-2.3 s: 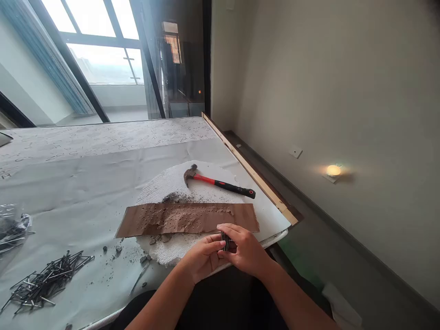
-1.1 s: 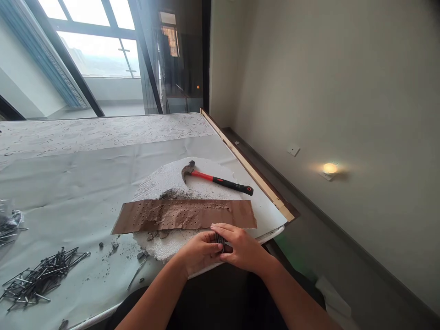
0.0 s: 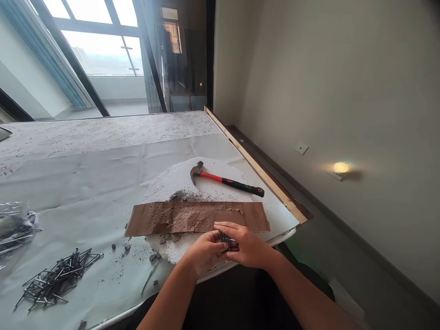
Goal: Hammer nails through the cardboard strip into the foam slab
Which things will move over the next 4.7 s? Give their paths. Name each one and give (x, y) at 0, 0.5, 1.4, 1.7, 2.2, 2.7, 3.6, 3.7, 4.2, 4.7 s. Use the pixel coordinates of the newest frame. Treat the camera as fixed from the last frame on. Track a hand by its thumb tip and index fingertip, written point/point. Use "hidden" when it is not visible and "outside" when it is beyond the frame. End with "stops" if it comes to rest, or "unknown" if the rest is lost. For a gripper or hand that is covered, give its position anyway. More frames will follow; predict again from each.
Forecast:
small bunch of nails: (225, 238) (219, 238) (143, 274) (117, 286) (117, 279) stops
right hand: (229, 255)/(213, 227) (224, 256)/(209, 227) (220, 293)/(208, 259) (226, 294)/(212, 262) (220, 294)/(210, 257) (219, 285)/(210, 253) (220, 290)/(208, 268) (221, 290)/(207, 268) (217, 289)/(204, 266) (215, 288)/(202, 266)

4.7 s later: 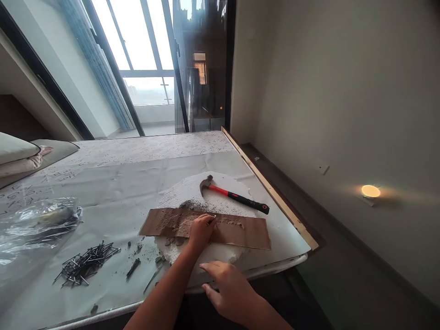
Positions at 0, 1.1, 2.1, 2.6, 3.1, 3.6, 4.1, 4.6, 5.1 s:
red and black claw hammer: (230, 194) (228, 195) (246, 216) (244, 249) (244, 244) (245, 240) (254, 244) stops
left hand: (216, 220)/(218, 222) (212, 226)/(216, 229) (209, 228)/(213, 234) (210, 229)/(214, 234) (205, 227)/(211, 223) (171, 236)/(175, 238) (127, 279)/(129, 280) (128, 275)/(130, 277) (153, 253)/(151, 258)
right hand: (205, 288)/(197, 267) (246, 206)/(244, 200) (248, 243)/(250, 240) (244, 295)/(246, 287) unknown

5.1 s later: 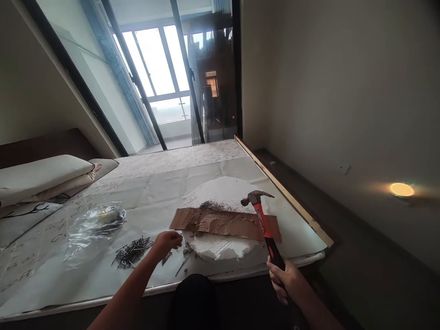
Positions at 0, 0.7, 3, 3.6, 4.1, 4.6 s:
red and black claw hammer: (267, 233) (269, 232) (273, 246) (274, 243) (273, 241) (275, 239)
steel nail: (181, 240) (231, 216) hidden hidden hidden hidden
steel nail: hidden hidden hidden hidden (219, 222) (237, 214)
left hand: (183, 239)/(182, 243) (233, 217)/(235, 218) (165, 259)/(165, 262) (163, 251)/(163, 253) (221, 221)/(222, 224) (238, 214)/(241, 216)
right hand: (266, 260)/(268, 263) (268, 258)/(271, 263) (270, 277)/(274, 280) (272, 273)/(274, 276) (271, 266)/(272, 271) (273, 265)/(275, 271)

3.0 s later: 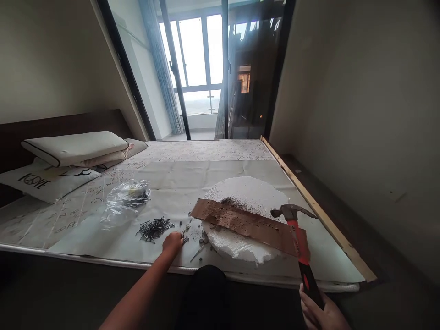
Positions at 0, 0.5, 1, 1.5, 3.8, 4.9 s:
red and black claw hammer: (302, 257) (305, 254) (303, 251) (305, 250) (306, 254) (312, 248)
steel nail: hidden hidden (244, 218) (261, 214) hidden hidden
left hand: (182, 239)/(182, 242) (182, 231)/(182, 234) (246, 218)/(246, 220) (263, 214)/(265, 217) (180, 240)/(181, 242) (267, 216)/(267, 220)
right hand: (296, 288)/(297, 292) (301, 285)/(299, 288) (300, 277)/(298, 282) (303, 277)/(301, 283) (299, 284)/(301, 285) (308, 277)/(308, 280)

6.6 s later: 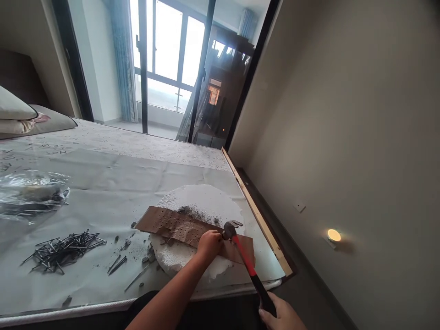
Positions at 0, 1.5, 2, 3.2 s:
red and black claw hammer: (251, 270) (256, 268) (265, 264) (258, 267)
steel nail: hidden hidden (166, 234) (229, 234)
left hand: (221, 239)/(222, 244) (114, 257)/(115, 261) (165, 236)/(166, 230) (228, 236)/(229, 237)

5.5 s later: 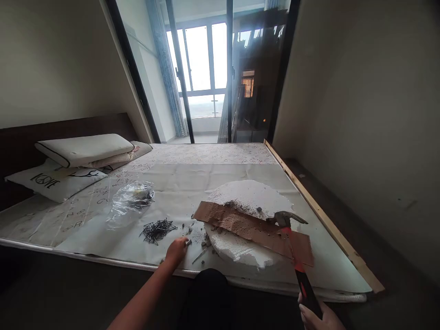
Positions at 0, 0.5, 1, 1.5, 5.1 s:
red and black claw hammer: hidden hidden (302, 262) (313, 258) hidden
left hand: (185, 246)/(190, 243) (183, 245)/(191, 235) (185, 237)/(187, 238) (263, 224)/(261, 233) (247, 216)/(252, 210)

